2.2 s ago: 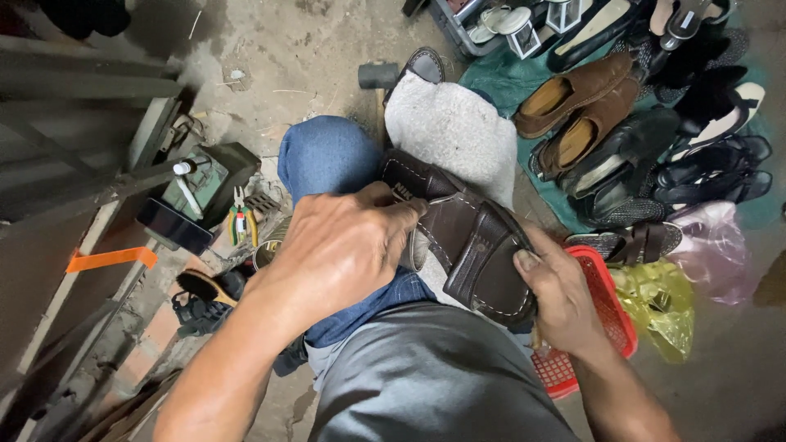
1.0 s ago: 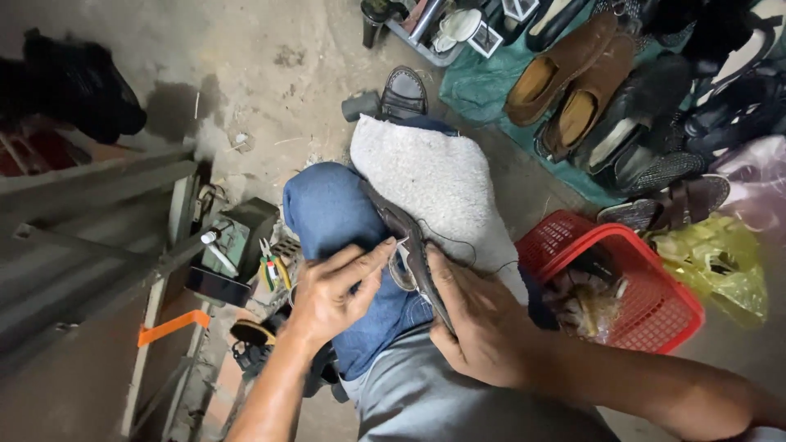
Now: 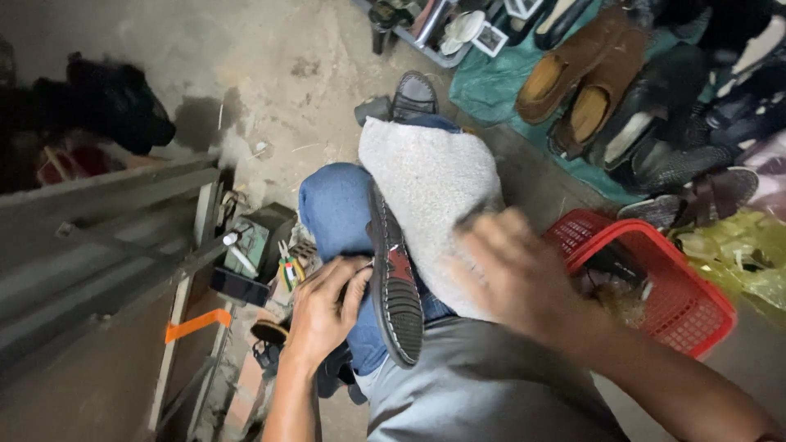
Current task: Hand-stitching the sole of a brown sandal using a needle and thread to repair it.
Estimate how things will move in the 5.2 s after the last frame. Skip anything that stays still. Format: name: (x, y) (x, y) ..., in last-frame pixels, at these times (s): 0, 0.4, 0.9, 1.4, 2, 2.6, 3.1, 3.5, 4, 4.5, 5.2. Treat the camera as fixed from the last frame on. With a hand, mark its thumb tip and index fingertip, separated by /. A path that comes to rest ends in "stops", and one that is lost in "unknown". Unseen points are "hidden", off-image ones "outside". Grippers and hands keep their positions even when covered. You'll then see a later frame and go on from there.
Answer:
brown leather sandal: (394, 273) (389, 268) (400, 262) (391, 264) (395, 260) (414, 279) (404, 257) (415, 243) (427, 254) (430, 248) (435, 237)
stitching awl: (368, 264) (367, 257) (378, 253) (340, 303) (365, 269) (365, 277) (382, 290) (395, 299) (364, 277) (382, 286) (437, 311)
thin dark thread: hidden hidden hidden (356, 262) (377, 254) (376, 259) (376, 264) (379, 254) (367, 259) (351, 264) (353, 260)
left hand: (367, 276)/(367, 266) (372, 268)/(370, 257) (389, 263)/(380, 256) (357, 308)/(329, 325) (377, 276)/(359, 282) (390, 268)/(390, 253) (380, 268)/(384, 279) (409, 287)/(404, 303) (388, 261)/(381, 278) (397, 274)/(400, 266) (446, 315)/(453, 293)
right hand: (452, 259)/(458, 234) (416, 275)/(414, 266) (422, 253)/(401, 233) (422, 252)/(407, 234) (393, 265)/(375, 237) (383, 272)/(376, 264) (406, 297)/(379, 231) (434, 287)/(423, 223) (462, 282)/(450, 241) (464, 281)/(454, 238) (481, 277)/(450, 257)

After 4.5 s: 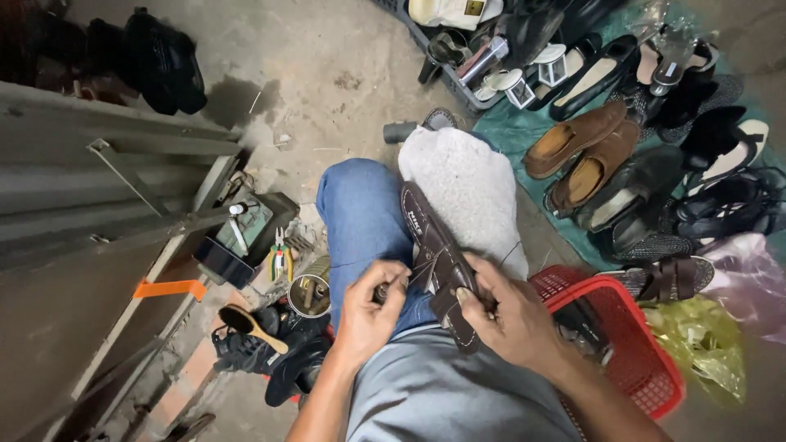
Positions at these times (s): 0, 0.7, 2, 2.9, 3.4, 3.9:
brown leather sandal: (440, 264) (446, 255) (425, 249) (426, 248) (431, 246) (436, 243)
stitching awl: (384, 291) (434, 324) (396, 259) hidden hidden hidden
left hand: (402, 283)/(406, 276) (443, 329)/(453, 310) (392, 269)/(409, 247) (398, 262)/(408, 254) (466, 295)/(475, 282) (203, 291)/(210, 288)
right hand: (465, 301)/(464, 259) (479, 302)/(459, 274) (448, 298)/(443, 295) (447, 283)/(448, 280) unknown

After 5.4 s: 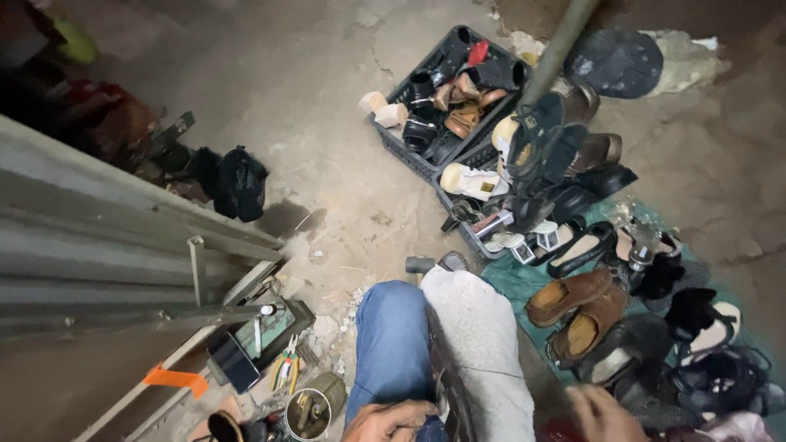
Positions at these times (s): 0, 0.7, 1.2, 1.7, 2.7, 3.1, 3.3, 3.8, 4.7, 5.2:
brown leather sandal: (450, 387) (443, 390) (450, 391) (474, 392) (477, 357) (478, 362) (480, 361) (482, 360) (481, 357) (467, 357)
stitching awl: hidden hidden hidden hidden (450, 371) (452, 366) (453, 364) (456, 358) (451, 352) (445, 358)
left hand: (411, 430)/(429, 420) (415, 408)/(406, 413) (435, 434)/(447, 412) (415, 400)/(422, 390) (430, 397)/(442, 365) (425, 358)/(438, 334) (426, 349)/(439, 328) (449, 372)/(460, 358) (452, 369)/(457, 341) (420, 382)/(439, 358)
right hand: (572, 404)/(575, 386) (475, 432)/(468, 391) (494, 441)/outside (505, 440)/(505, 404) (505, 419)/(493, 381) (516, 417)/(505, 381) (524, 413)/(508, 382) (532, 409)/(518, 382) (528, 409)/(516, 380) (482, 429)/(483, 371)

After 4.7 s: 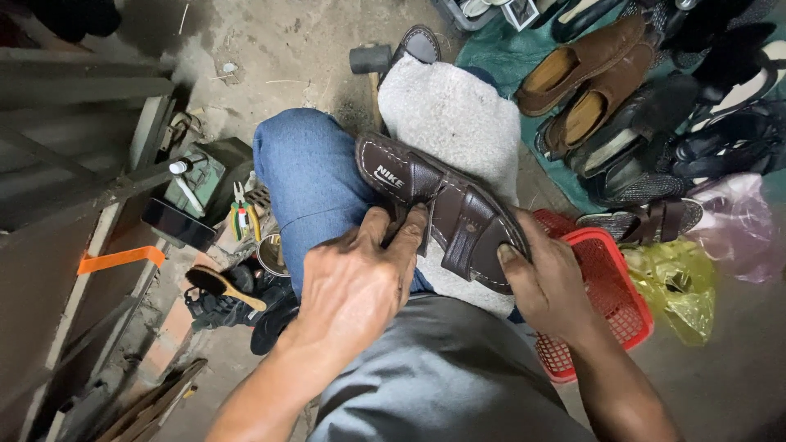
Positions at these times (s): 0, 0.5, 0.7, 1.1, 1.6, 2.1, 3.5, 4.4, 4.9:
brown leather sandal: (445, 211) (421, 227) (419, 236) (430, 243) (393, 266) (403, 274) (392, 261) (410, 244) (403, 245)
stitching awl: (400, 221) (395, 224) (397, 233) (403, 233) (367, 246) (380, 257) (336, 254) (350, 256) (361, 267)
thin dark thread: (319, 212) hidden hidden hidden hidden hidden (360, 226) hidden hidden
left hand: (403, 245)/(408, 202) (366, 265)/(388, 227) (363, 263)/(392, 232) (382, 255)/(403, 232) (358, 263)/(363, 248) (382, 271)/(376, 259) (351, 262)/(314, 278) (386, 262)/(367, 239) (371, 260)/(379, 261)
right hand: (508, 254)/(494, 220) (450, 294)/(448, 227) (436, 308)/(438, 240) (420, 323)/(441, 250) (452, 232)/(459, 195) (434, 266)/(420, 255) (451, 311)/(434, 312) (389, 241)/(393, 240) (395, 253)/(384, 218)

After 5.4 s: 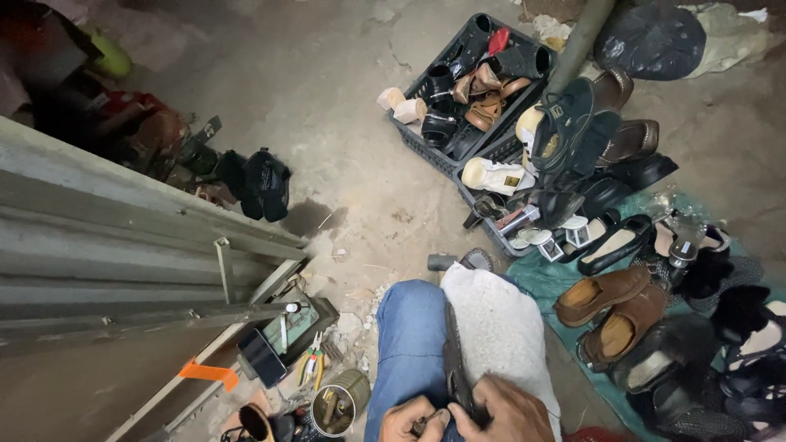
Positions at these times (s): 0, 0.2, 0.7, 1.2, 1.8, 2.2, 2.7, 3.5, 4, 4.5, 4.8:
stitching awl: (421, 425) (424, 400) (425, 389) (443, 380) (446, 381) (447, 383) (446, 386) (439, 391) stops
left hand: (442, 417)/(429, 432) (442, 402)/(430, 409) (429, 395)/(435, 384) (433, 387)/(440, 358) (436, 389)/(444, 368) (438, 389)/(447, 376) (437, 393)/(445, 366) (442, 397)/(446, 368) (438, 394)/(445, 381) (438, 395)/(445, 385) (434, 401)/(441, 390)

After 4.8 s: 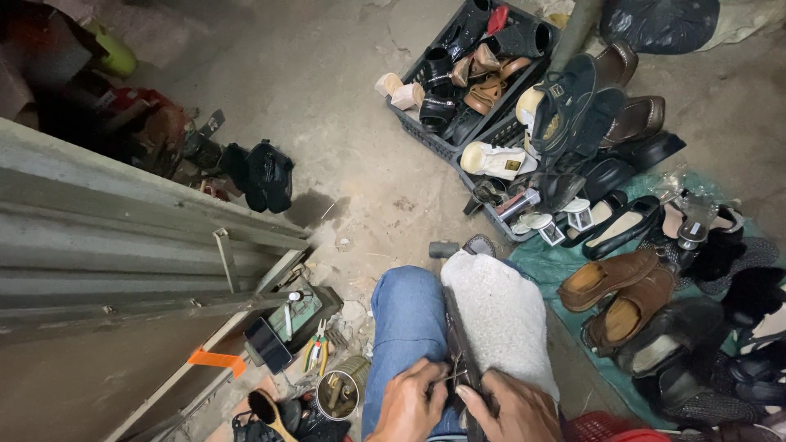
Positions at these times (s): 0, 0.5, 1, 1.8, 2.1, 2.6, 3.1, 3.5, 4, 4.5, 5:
brown leather sandal: (462, 363) (456, 367) (475, 371) (477, 364) (485, 372) (491, 365) (485, 360) (484, 358) (482, 361) (487, 370) (489, 377)
stitching awl: (442, 379) (448, 392) (454, 409) (467, 414) (469, 418) (478, 415) (479, 406) (480, 400) (481, 391) outside (299, 369)
thin dark thread: (410, 340) (413, 342) (417, 344) (416, 336) (415, 339) (422, 342) (421, 343) (476, 392) (408, 362) (449, 439) (384, 382)
left hand: (436, 390)/(443, 380) (440, 423)/(443, 423) (448, 402)/(449, 385) (458, 394)/(469, 389) (460, 408)/(467, 386) (469, 407)/(476, 383) (472, 407)/(487, 387) (459, 389)/(466, 393) (464, 408)/(481, 414) outside/(484, 424) (289, 368)/(298, 372)
right hand: (469, 393)/(489, 406) (465, 428)/(480, 402) (493, 423)/(507, 425) (495, 403)/(521, 430) (525, 426)/(529, 422) (530, 416)/(540, 382) (497, 412)/(493, 391) (496, 408)/(496, 399) (494, 408)/(492, 400) outside (532, 440)/(540, 416)

